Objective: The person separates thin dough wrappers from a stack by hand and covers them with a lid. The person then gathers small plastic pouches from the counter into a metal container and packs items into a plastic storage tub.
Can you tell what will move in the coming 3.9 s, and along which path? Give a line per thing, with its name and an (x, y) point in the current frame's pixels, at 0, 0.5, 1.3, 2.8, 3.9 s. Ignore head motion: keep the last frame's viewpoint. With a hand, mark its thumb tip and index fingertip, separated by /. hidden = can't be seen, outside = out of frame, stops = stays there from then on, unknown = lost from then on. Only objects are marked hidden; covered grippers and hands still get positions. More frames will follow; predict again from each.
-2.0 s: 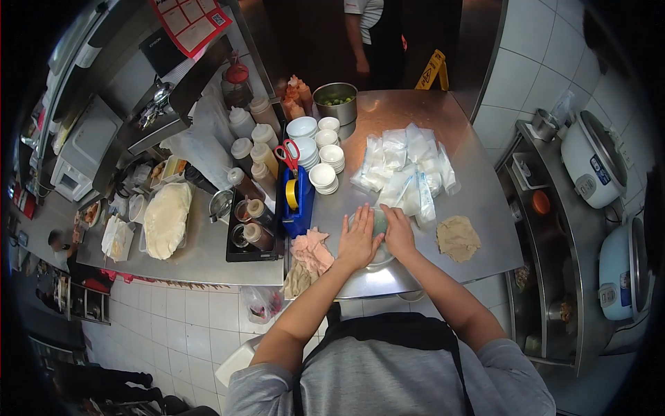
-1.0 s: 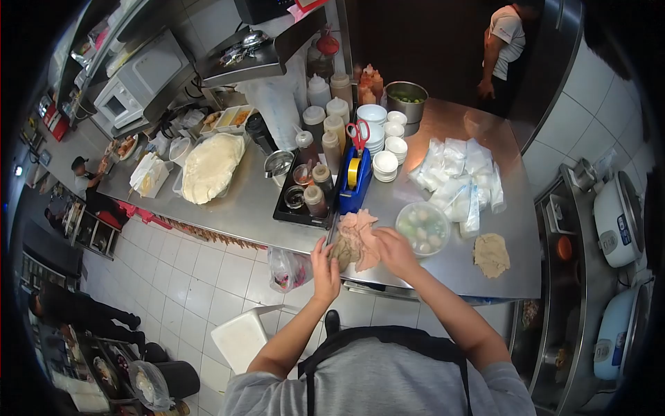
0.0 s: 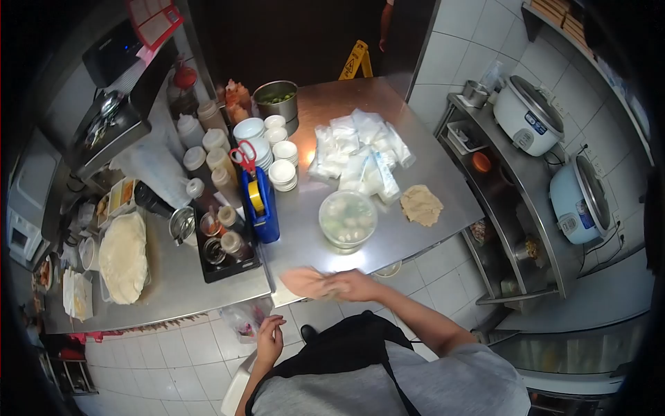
pink and tan cleaning cloths: (308, 282) (436, 209) (430, 199) stops
left hand: (278, 327)/(284, 322) (316, 280)/(324, 276) (355, 243)/(354, 239) (292, 244)/(293, 246) (312, 196)/(306, 196)
right hand: (337, 292)/(327, 283) (403, 219)/(410, 199) (295, 230)/(293, 219) (348, 310)/(355, 310) (385, 240)/(392, 240)

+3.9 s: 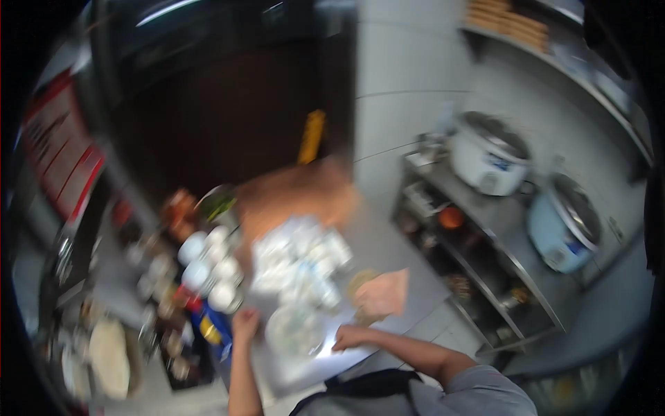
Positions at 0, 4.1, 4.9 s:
pink and tan cleaning cloths: (381, 294) hidden (362, 308)

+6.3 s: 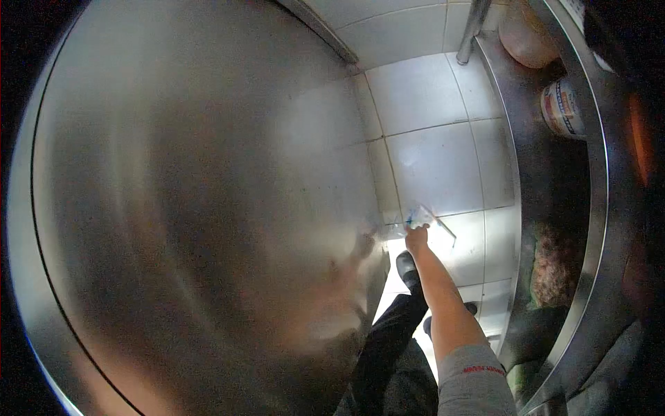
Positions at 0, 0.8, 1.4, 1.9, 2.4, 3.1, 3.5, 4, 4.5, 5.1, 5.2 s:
round metal container of pouches: hidden hidden hidden hidden hidden (60, 262) (72, 226) (63, 250) (67, 313) (110, 387) (118, 385)

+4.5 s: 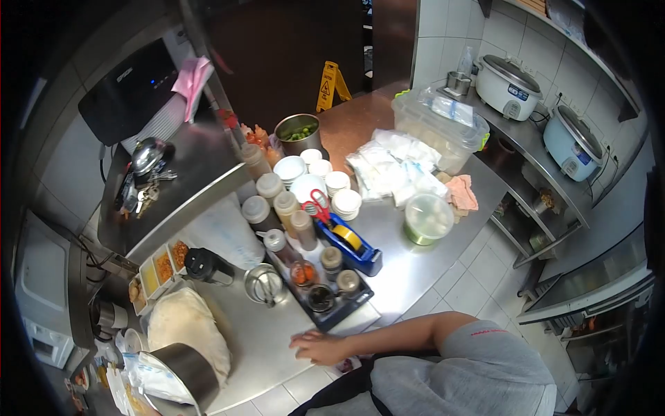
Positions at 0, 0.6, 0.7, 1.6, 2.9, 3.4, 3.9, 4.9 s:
round lidded plastic soup container: (428, 217) (427, 218) (420, 218) (385, 211) stops
round metal container of pouches: (175, 379) (472, 289) (469, 283) (465, 214) stops
bunch of small plastic pouches: hidden (434, 180) (434, 180) (434, 180) (475, 198) (476, 215) (468, 222) (490, 199)
bunch of small plastic pouches: hidden hidden hidden (424, 178) (424, 178) (406, 189) (452, 170) (457, 210)
left hand: (175, 413)/(160, 401) (446, 320)/(425, 298) (443, 313)/(425, 292) (448, 247)/(424, 247) (502, 226)/(495, 220) (458, 208)/(455, 201) (485, 240)/(478, 225) (445, 190)/(449, 184)
right hand: (310, 359)/(301, 358) (447, 223)/(442, 213) (439, 223)/(437, 213) (480, 235)/(469, 231) (476, 185)/(466, 188) (402, 183)/(404, 184) (452, 167)/(438, 166) (484, 163)/(468, 151)

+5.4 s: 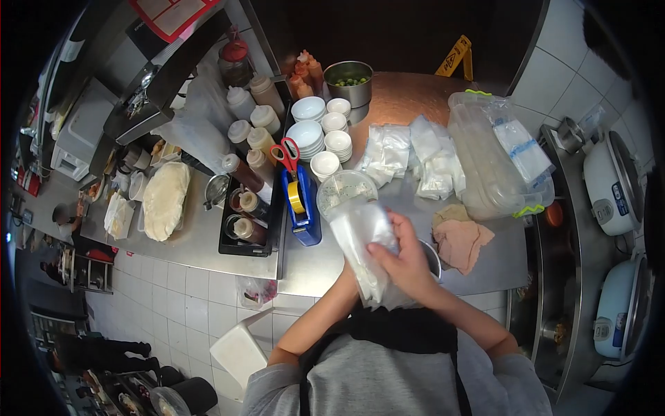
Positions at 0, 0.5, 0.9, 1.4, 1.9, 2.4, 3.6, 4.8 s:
bunch of small plastic pouches: (368, 253) (449, 229) (414, 291) (405, 271) (405, 271) (405, 271) (405, 271) hidden
stack of small white plastic pouches: hidden (427, 139) (427, 139) (427, 139) (423, 117) (401, 144) (398, 159) (403, 274)
left hand: (363, 215)/(379, 209) (417, 248)/(423, 236) (425, 288)/(427, 285) (369, 281)/(375, 279) (348, 217)/(357, 209) (390, 147)/(388, 146) (390, 146)/(396, 145) (412, 297)/(402, 296)
right hand: (377, 240)/(385, 212) (450, 231)/(441, 222) (416, 270)/(414, 264) (402, 171)/(411, 173) (427, 129)/(426, 118) (398, 145)/(401, 150) (438, 162)/(430, 146) (393, 276)/(384, 253)

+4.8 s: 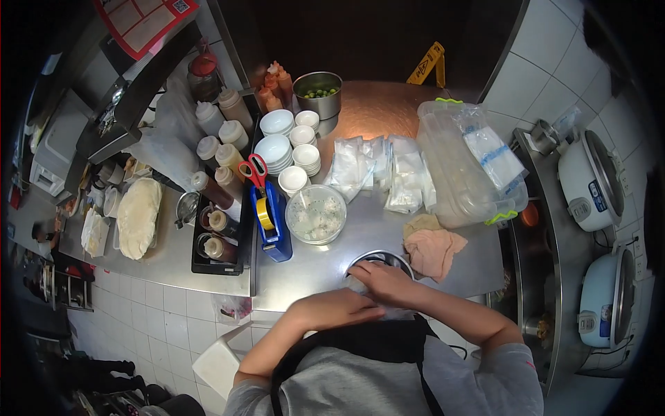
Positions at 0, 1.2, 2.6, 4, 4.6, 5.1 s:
handful of small white plastic pouches: (349, 168) (382, 174) (386, 252) (440, 210) (409, 246) (378, 274)
left hand: (383, 312)/(373, 311) (377, 171)/(374, 160) (344, 213)/(374, 215) (375, 231)/(391, 233) (405, 286)/(404, 283) (362, 262)/(351, 271)
right hand: (365, 290)/(354, 268) (405, 172)/(394, 166) (417, 257)/(406, 250) (455, 219)/(451, 199) (422, 243)/(421, 222) (407, 272)/(394, 259)

